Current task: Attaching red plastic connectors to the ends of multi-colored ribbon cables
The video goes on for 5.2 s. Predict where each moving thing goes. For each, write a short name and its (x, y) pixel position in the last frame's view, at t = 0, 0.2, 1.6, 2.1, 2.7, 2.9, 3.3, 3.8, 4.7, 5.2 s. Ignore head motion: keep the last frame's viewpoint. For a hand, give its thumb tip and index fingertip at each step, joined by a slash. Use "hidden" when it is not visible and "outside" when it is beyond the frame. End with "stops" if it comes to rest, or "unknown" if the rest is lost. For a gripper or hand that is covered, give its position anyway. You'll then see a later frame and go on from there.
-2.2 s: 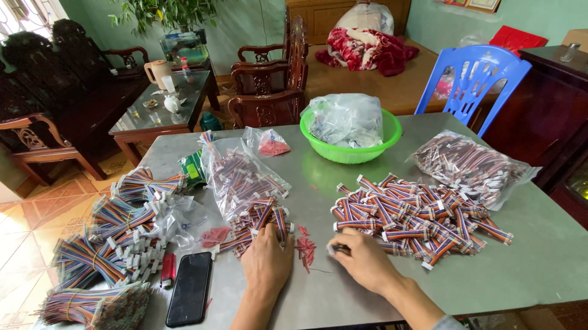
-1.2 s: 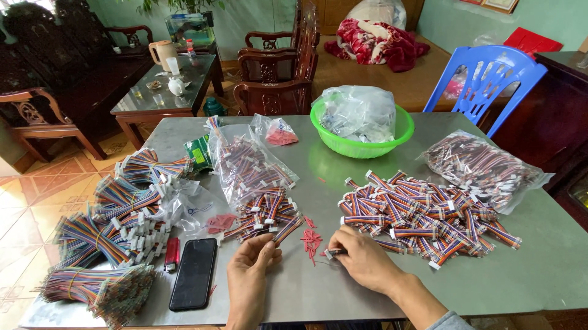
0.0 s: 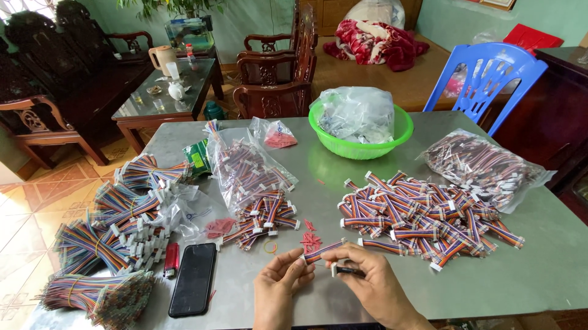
small black tool with white tip: (345, 270) (338, 278) (336, 267) (350, 253) (344, 256) (351, 256) (342, 277) (337, 276) (338, 262) (358, 238)
multi-colored ribbon cable: (323, 252) (320, 262) (329, 266) hidden hidden hidden hidden hidden hidden hidden
multi-colored ribbon cable: hidden hidden hidden hidden (277, 217) (260, 219) (325, 264) (323, 264) (328, 261) hidden
left hand: (302, 260)/(302, 251) (308, 264)/(309, 255) (319, 267)/(319, 261) (268, 216)/(265, 212) (271, 221)/(273, 220) (269, 225)/(267, 216) (310, 264)/(314, 251) (319, 265)/(325, 259) (318, 261)/(317, 255) (299, 231)/(309, 225)
right hand: (336, 272)/(321, 261) (333, 270)/(324, 250) (328, 280)/(330, 264) (340, 261)/(339, 260) (350, 261)/(339, 250) (352, 256)/(337, 250) (334, 266)/(326, 260) (326, 276)/(318, 256) (326, 275)/(333, 256) (355, 245)/(348, 235)

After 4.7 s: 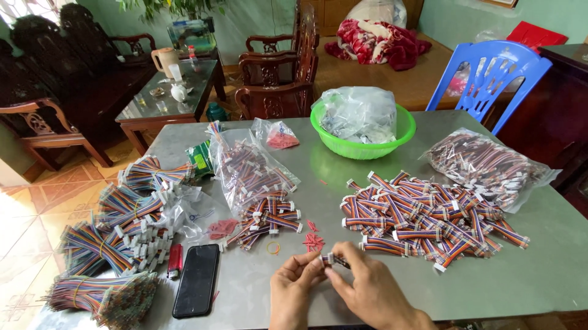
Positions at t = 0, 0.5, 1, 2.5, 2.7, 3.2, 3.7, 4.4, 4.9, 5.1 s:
small black tool with white tip: (339, 261) (360, 238) (337, 255) (343, 267) (337, 268) (341, 259) (332, 235) (347, 241) (346, 268) (338, 275)
multi-colored ribbon cable: hidden hidden (284, 208) (330, 264) (329, 265) (337, 258) hidden hidden hidden hidden
multi-colored ribbon cable: hidden hidden hidden hidden hidden hidden hidden (296, 235) (324, 255) (323, 259)
left hand: (319, 261)/(319, 254) (300, 231)/(310, 225) (288, 208)/(290, 205) (320, 262)/(321, 257) (322, 264)/(322, 258) (324, 258)/(325, 254) (278, 228)/(265, 232) (277, 241)/(280, 234) (308, 257)/(309, 248) (315, 261)/(315, 252)
right hand: (327, 274)/(334, 256) (357, 245)/(349, 235) (352, 257)/(344, 252) (336, 267)/(346, 273) (333, 270)/(344, 275) (343, 264)/(341, 262) (330, 241)/(325, 235) (347, 245)/(336, 246) (337, 265)/(325, 254) (337, 263)/(326, 250)

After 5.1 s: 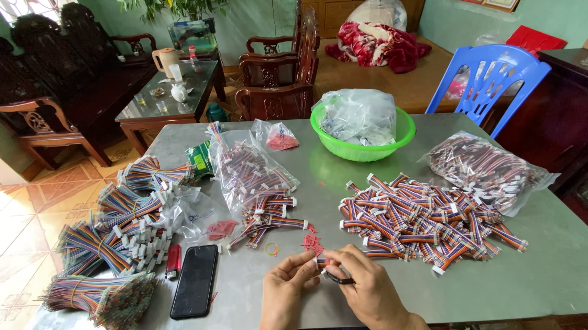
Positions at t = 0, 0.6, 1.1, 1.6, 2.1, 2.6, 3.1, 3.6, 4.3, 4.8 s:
small black tool with white tip: (337, 279) (341, 265) (338, 268) (333, 269) (355, 241) (343, 248) (337, 244) (358, 260) (338, 280) (343, 269)
multi-colored ribbon cable: (288, 222) (288, 222) (288, 222) (288, 222) (288, 222) (290, 231) (292, 241) (325, 250) (325, 269) (331, 267)
left hand: (314, 263)/(314, 254) (316, 264)/(317, 257) (317, 266)/(318, 258) (320, 267)/(321, 262) (320, 246)/(326, 234) (282, 216)/(298, 208) (273, 243)/(280, 234) (305, 256)/(304, 248) (321, 266)/(325, 259) (323, 266)/(324, 261)
right hand: (336, 266)/(325, 253) (334, 269)/(337, 272) (334, 269)/(349, 279) (332, 269)/(344, 279) (362, 250)/(353, 241) (336, 254)/(334, 242) (335, 248)/(337, 248) (350, 262)/(338, 251) (328, 276)/(317, 254) (337, 270)/(351, 279)

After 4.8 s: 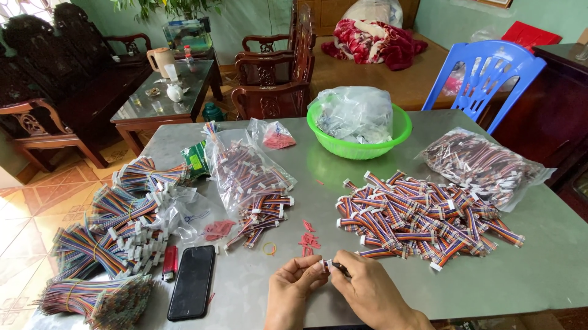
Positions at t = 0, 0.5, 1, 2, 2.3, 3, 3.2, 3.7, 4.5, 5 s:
small black tool with white tip: (340, 268) (335, 264) (363, 243) (319, 264) (349, 255) (334, 277) (329, 269) (339, 264) (330, 263) (348, 239)
multi-colored ribbon cable: hidden hidden hidden (278, 220) (309, 243) (319, 262) (324, 265) (322, 262) (319, 261) hidden
left hand: (319, 265)/(320, 260) (316, 261)/(316, 256) (284, 221)/(280, 209) (265, 222)/(267, 217) (286, 248)/(287, 240) (315, 263)/(317, 255) (313, 262)/(317, 253) (313, 261)/(315, 256) (307, 261)/(307, 256) (248, 255)/(232, 259)
right hand: (334, 269)/(347, 277) (325, 277)/(328, 248) (351, 248)/(353, 243) (322, 264)/(314, 262) (340, 253)/(332, 251) (320, 270)/(314, 253) (318, 272)/(311, 248) (330, 264)/(347, 274) (316, 276)/(322, 254) (341, 244)/(336, 244)

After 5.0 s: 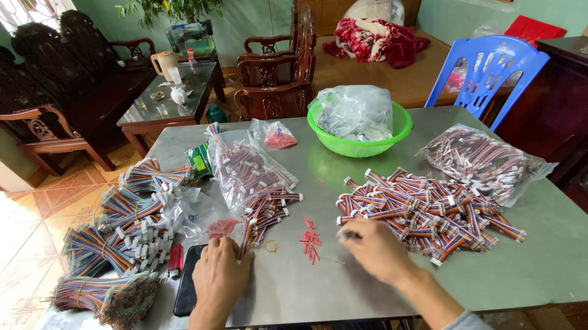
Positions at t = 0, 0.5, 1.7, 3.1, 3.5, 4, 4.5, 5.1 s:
small black tool with white tip: (349, 236) (317, 259) (350, 259) (336, 261) (340, 259) (345, 253) (358, 245) (309, 253)
multi-colored ribbon cable: (245, 241) (230, 236) (315, 249) (327, 258) (328, 256) (333, 252) hidden hidden
multi-colored ribbon cable: (286, 196) (286, 196) (286, 196) (286, 196) (286, 196) (286, 196) (277, 197) (262, 198)
left hand: (252, 253)/(236, 256) (231, 241)/(229, 244) (300, 241)/(300, 238) (323, 260)/(322, 255) (318, 258)/(319, 254) (316, 256)/(317, 250) (303, 200)/(307, 198) (266, 201)/(269, 193)
right hand: (343, 240)/(338, 241) (313, 265)/(313, 262) (335, 261)/(329, 243) (333, 260)/(344, 270) (334, 260)/(347, 268) (333, 270)/(337, 248) (350, 250)/(344, 244) (321, 255)/(316, 254)

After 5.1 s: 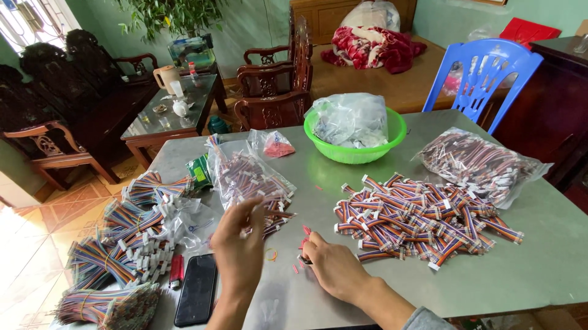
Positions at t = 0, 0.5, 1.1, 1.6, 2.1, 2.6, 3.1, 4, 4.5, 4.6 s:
small black tool with white tip: (306, 260) (342, 277) (330, 282) (333, 272) (334, 271) (326, 263) (305, 268) (333, 279) (337, 271) (335, 273)
multi-colored ribbon cable: (256, 207) (322, 255) (318, 271) (323, 270) (327, 269) hidden hidden hidden hidden hidden
multi-colored ribbon cable: hidden hidden hidden hidden hidden (248, 223) (244, 228) (320, 269) stops
left hand: (260, 209)/(263, 202) (302, 264)/(302, 256) (315, 270)/(321, 263) (318, 271)/(318, 265) (315, 271)/(316, 263) (248, 223)/(251, 219) (246, 232)/(248, 225) (316, 268)/(320, 260) stops
right hand: (318, 262)/(313, 261) (328, 269)/(320, 262) (322, 279)/(311, 260) (330, 273)/(342, 280) (329, 278)/(330, 270) (321, 268)/(314, 263) (306, 266)/(304, 265) (319, 275)/(314, 260) (331, 271)/(347, 280) (331, 272)/(345, 281)

